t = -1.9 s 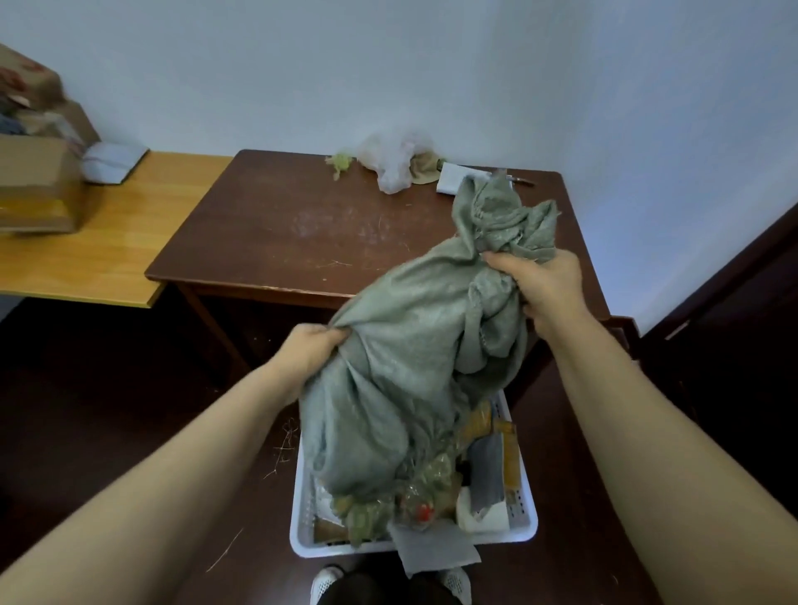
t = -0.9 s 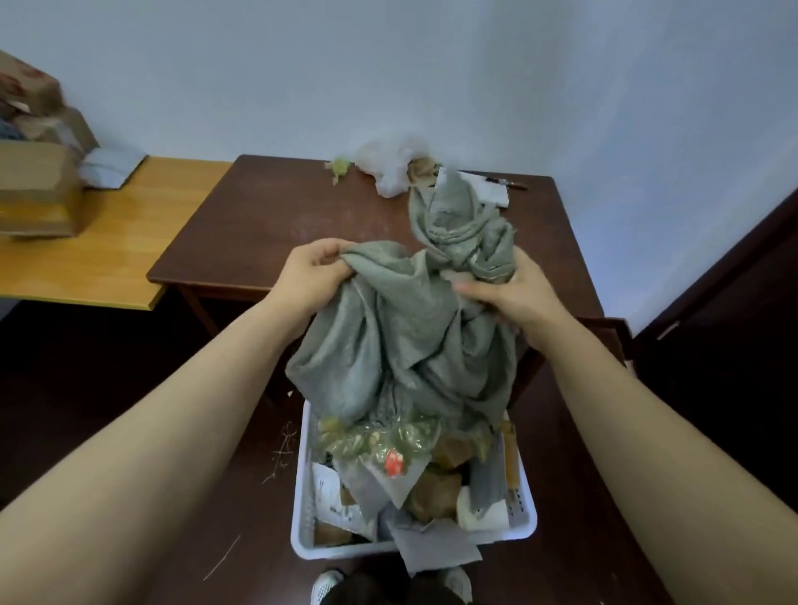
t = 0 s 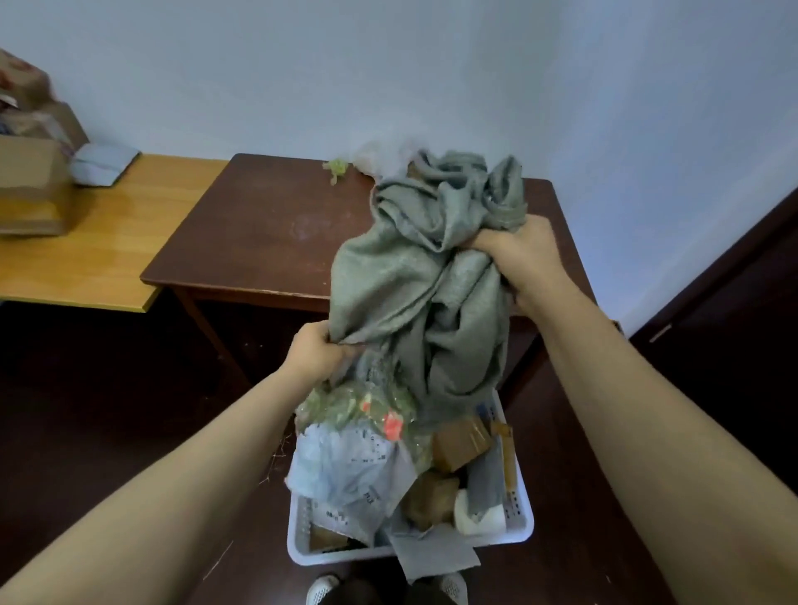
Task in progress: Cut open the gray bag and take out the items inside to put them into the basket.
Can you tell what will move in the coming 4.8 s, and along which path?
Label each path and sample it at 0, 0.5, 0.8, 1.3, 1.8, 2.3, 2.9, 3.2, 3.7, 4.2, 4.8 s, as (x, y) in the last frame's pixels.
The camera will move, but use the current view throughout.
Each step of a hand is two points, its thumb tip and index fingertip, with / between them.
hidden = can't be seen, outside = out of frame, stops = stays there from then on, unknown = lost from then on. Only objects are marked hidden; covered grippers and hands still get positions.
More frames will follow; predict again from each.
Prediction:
gray woven bag: (424, 293) (447, 264) (463, 279) (456, 283) (432, 285) (444, 295) (416, 315) (424, 331) (428, 344) (363, 327) (409, 381)
pale blue plastic mailer: (339, 464) (275, 511) stops
slim metal utility knife: hidden hidden hidden hidden hidden (530, 200) (504, 278) (492, 271) (467, 270) (456, 291) (445, 314)
left hand: (366, 347)/(358, 342) (410, 345)/(394, 303) (457, 295)/(384, 198) (491, 295)/(421, 219) (399, 176)/(430, 202) (438, 232)/(440, 214) (396, 245)/(417, 263) (397, 279)/(398, 296) (454, 328)/(416, 266) (349, 294)/(326, 297) (434, 368)/(415, 338)
right hand: (450, 226)/(463, 213) (478, 189)/(492, 174) (490, 191)/(502, 177) (477, 204)/(486, 196) (442, 289)/(473, 213) (466, 242)/(480, 218) (443, 291)/(494, 259) (429, 299)/(457, 259) (431, 300)/(424, 274) (402, 398)/(413, 306) (406, 351)/(411, 338)

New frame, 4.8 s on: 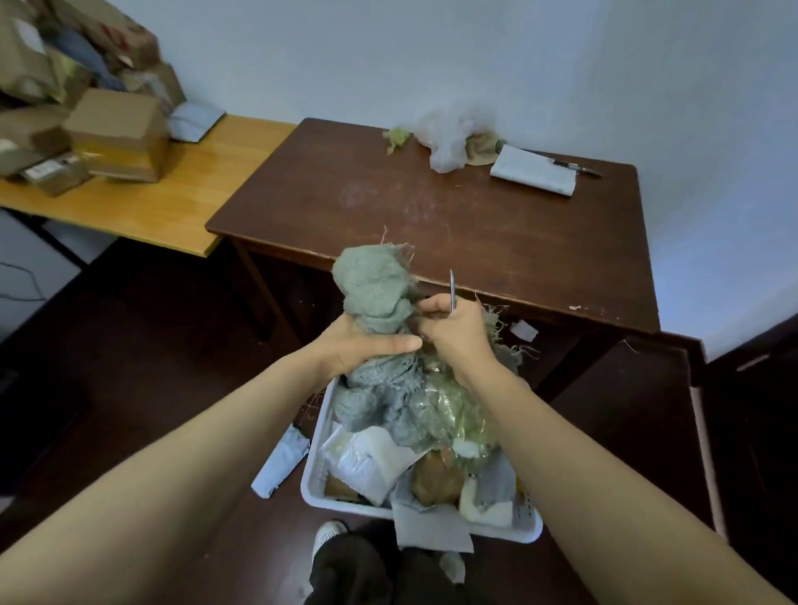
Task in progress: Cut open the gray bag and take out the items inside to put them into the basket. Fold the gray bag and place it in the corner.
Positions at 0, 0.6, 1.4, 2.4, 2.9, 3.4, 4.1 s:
gray woven bag: (399, 355) (236, 373) (174, 434) (225, 466) (247, 434) (280, 386) (374, 406)
pale blue plastic mailer: (281, 462) (281, 462) (281, 462) (267, 444) (285, 403) (365, 391) (450, 438)
slim metal utility knife: (451, 294) (369, 339) (275, 406) (278, 436) (284, 417) (369, 420) (413, 451)
left hand: (421, 346)/(413, 314) (221, 364)/(195, 371) (167, 429)/(143, 445) (226, 468)/(215, 478) unknown
right hand: (406, 326)/(410, 313) (337, 365)/(334, 362) (265, 426)/(260, 428) (272, 451)/(274, 451) (275, 424)/(276, 431) (347, 424)/(351, 434) (411, 453)/(419, 433)

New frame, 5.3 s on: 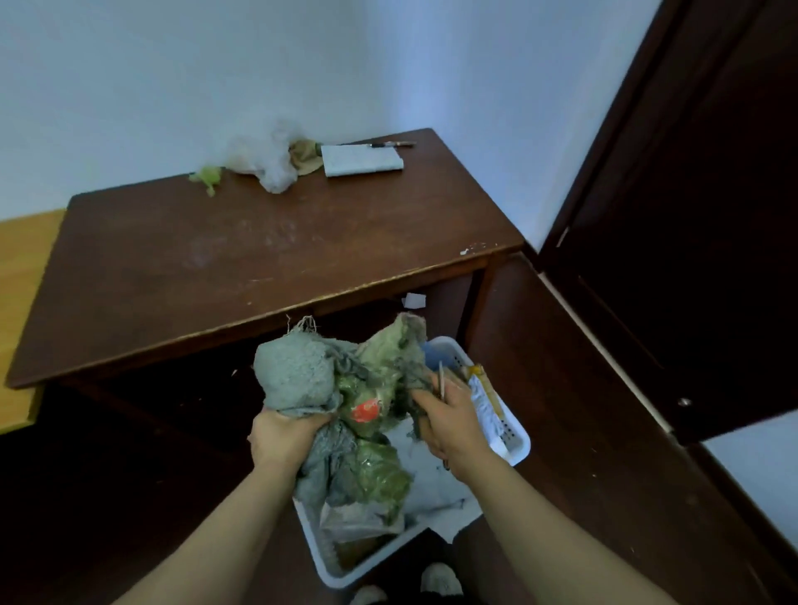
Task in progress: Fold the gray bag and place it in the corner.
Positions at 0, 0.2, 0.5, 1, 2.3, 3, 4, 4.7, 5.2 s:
gray woven bag: (343, 405) (393, 396) (523, 464) outside hidden hidden hidden hidden hidden
slim metal utility knife: (441, 387) (434, 413) (571, 489) outside hidden hidden hidden hidden hidden
left hand: (340, 411)/(303, 401) (397, 383)/(395, 385) (552, 456)/(530, 432) outside unknown
right hand: (413, 390)/(404, 378) (409, 428)/(400, 387) (535, 512)/(509, 454) outside unknown

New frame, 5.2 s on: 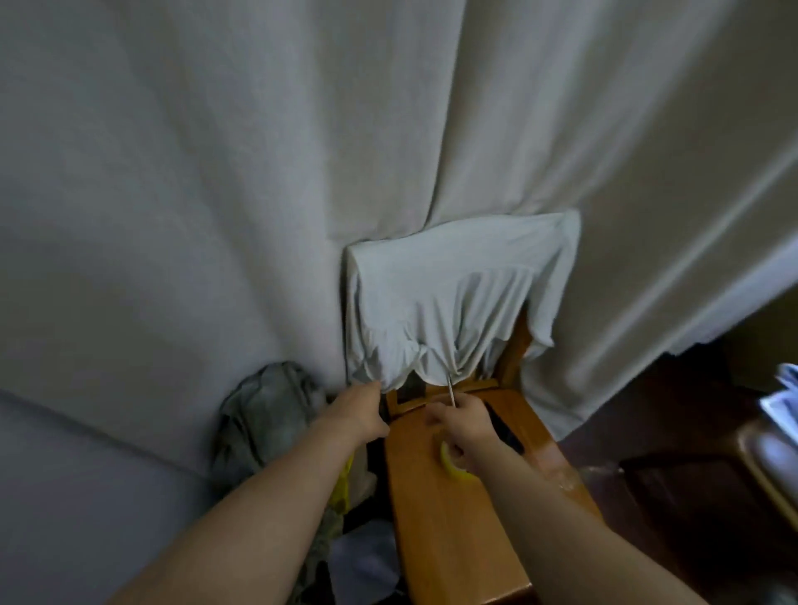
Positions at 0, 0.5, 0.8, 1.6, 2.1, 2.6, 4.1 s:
slim metal utility knife: (451, 395) (651, 565) outside hidden hidden hidden hidden
left hand: (388, 431)/(381, 391) (525, 496)/(517, 445) outside/(710, 585) unknown
right hand: (430, 408)/(430, 410) (623, 557)/(616, 558) outside unknown

